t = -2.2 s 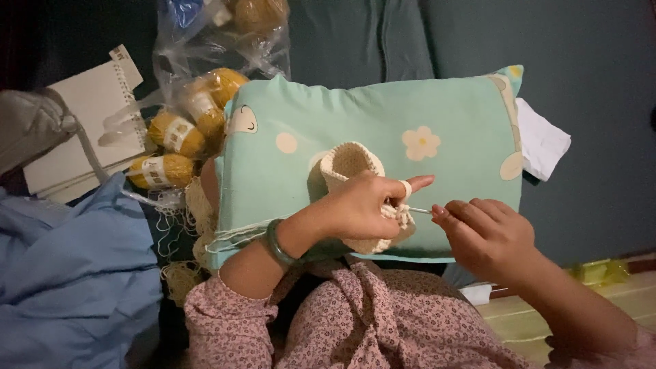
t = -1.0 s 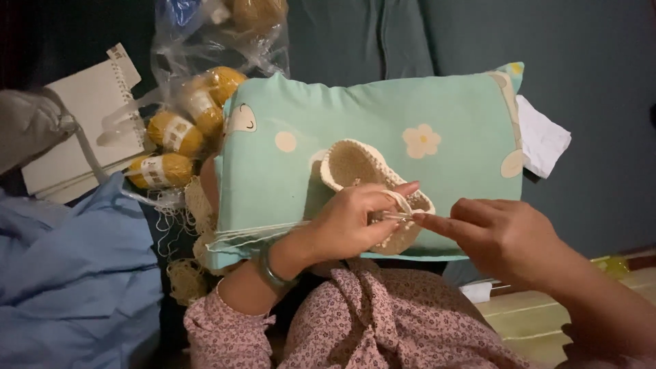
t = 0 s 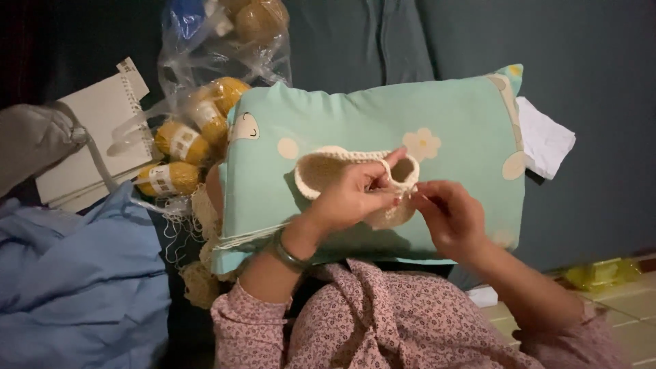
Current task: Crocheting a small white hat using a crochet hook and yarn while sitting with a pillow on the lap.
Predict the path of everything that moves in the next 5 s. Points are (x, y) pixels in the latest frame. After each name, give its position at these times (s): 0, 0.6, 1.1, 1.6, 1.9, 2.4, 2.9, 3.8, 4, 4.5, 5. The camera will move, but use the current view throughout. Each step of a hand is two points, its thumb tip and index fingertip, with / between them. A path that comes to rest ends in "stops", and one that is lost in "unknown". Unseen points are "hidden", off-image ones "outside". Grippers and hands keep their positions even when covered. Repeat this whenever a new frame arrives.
white crocheted piece: (357, 182) (365, 184) (361, 185) (365, 180) (369, 185) (366, 191) (370, 185) (365, 190) (364, 188) (364, 187) (371, 191)
metal crochet hook: (412, 192) (411, 205) (423, 213) (423, 202) (412, 209) (411, 212) (420, 205) (431, 217) (433, 217) (436, 228) (405, 218)
white yarn strands: (254, 236) (249, 239) (246, 238) (273, 234) (265, 235) (263, 236) (273, 237) (260, 234) stops
left hand: (395, 203)/(381, 199) (395, 218)/(394, 212) (380, 216)/(377, 217) (408, 217)/(411, 214) (415, 224)/(418, 168) (401, 222)/(411, 211) (408, 222)/(416, 164) (414, 228)/(400, 215) (404, 228)/(387, 213) (409, 228)/(389, 214) (383, 223)/(399, 225)
right hand: (421, 198)/(422, 186) (451, 222)/(421, 205) (442, 224)/(411, 212) (425, 212)/(418, 192) (426, 218)/(429, 203) (425, 219)/(421, 209) (429, 212)/(442, 212) (448, 226)/(441, 222) (450, 225)/(443, 221) (450, 237)/(435, 218) (443, 231)/(418, 222)

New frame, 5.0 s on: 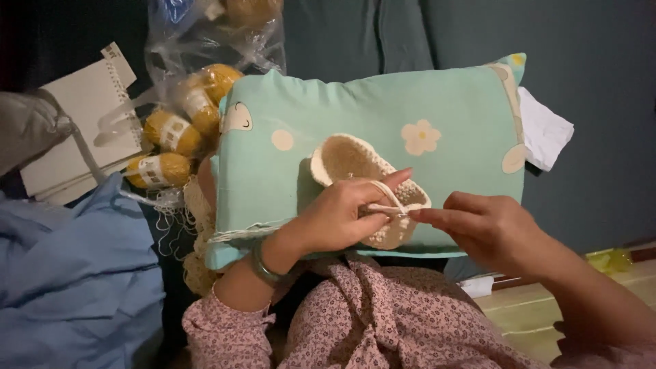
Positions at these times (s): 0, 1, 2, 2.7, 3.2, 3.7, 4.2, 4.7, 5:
white crocheted piece: (369, 184) (354, 175) (363, 177) (361, 189) (359, 188) (371, 190) (354, 181) (356, 176) (363, 182)
metal crochet hook: (404, 211) (401, 188) (397, 208) (425, 210) (434, 226) (407, 209) (405, 203) (412, 186) (416, 199)
white yarn strands: (250, 231) (241, 231) (256, 230) (257, 226) (246, 229) (251, 230) (263, 226) (251, 228) (238, 231)
left hand: (382, 217)/(398, 219) (391, 201)/(377, 192) (413, 225)/(416, 182) (405, 219)/(394, 215) (384, 223)/(378, 224) (386, 217)/(373, 226) (384, 207)/(414, 179) (394, 201)/(387, 196) (383, 208)/(377, 202)
right hand: (442, 225)/(417, 216) (422, 196)/(406, 187) (423, 217)/(401, 210) (443, 224)/(432, 215) (454, 233)/(450, 232) (440, 224)/(420, 207) (453, 220)/(410, 207) (420, 199)/(422, 184) (442, 207)/(423, 202)

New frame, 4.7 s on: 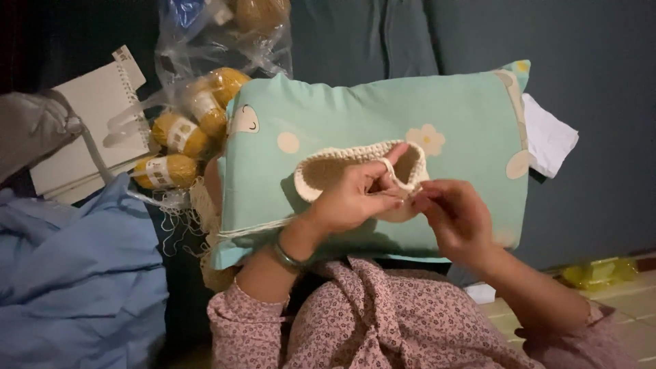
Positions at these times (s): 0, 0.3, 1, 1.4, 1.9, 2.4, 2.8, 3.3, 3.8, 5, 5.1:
white crocheted piece: (361, 178) (368, 184) (363, 180) (369, 193) (363, 192) (369, 191) (371, 193) (353, 170) (367, 181) stops
metal crochet hook: (416, 190) (420, 203) (403, 212) (423, 211) (430, 210) (425, 215) (403, 217) (411, 195) (399, 195) (407, 210) (407, 214)
white yarn strands: (256, 228) (244, 230) (266, 225) (268, 223) (266, 221) (269, 223) (262, 222) (270, 220) (247, 224) (266, 221) (266, 221)
left hand: (398, 204)/(391, 199) (388, 210)/(382, 205) (415, 219)/(419, 170) (406, 220)/(405, 213) (400, 223)/(395, 215) (405, 218)/(387, 215) (387, 222)/(390, 230) (400, 199)/(420, 166) (388, 211)/(380, 203) (384, 206)/(420, 197) (379, 211)/(373, 213)
right hand: (423, 202)/(426, 188) (446, 210)/(427, 205) (423, 215)/(412, 208) (439, 221)/(433, 213) (445, 227)/(436, 217) (439, 224)/(420, 203) (448, 228)/(416, 224) (426, 205)/(406, 206) (441, 208)/(412, 197) (463, 234)/(418, 219) (444, 235)/(415, 216)

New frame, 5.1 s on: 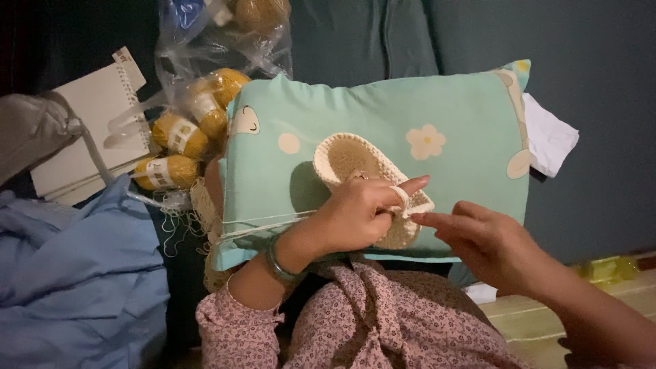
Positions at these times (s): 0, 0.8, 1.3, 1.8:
metal crochet hook: (408, 214) (404, 206) (424, 206) (429, 219)
left hand: (380, 212)/(374, 213) (404, 211)/(401, 216) (397, 225)/(392, 216) (384, 228)/(376, 221)
right hand: (445, 235)/(416, 216) (435, 217)/(413, 200) (445, 225)/(432, 213) (441, 230)/(444, 227)

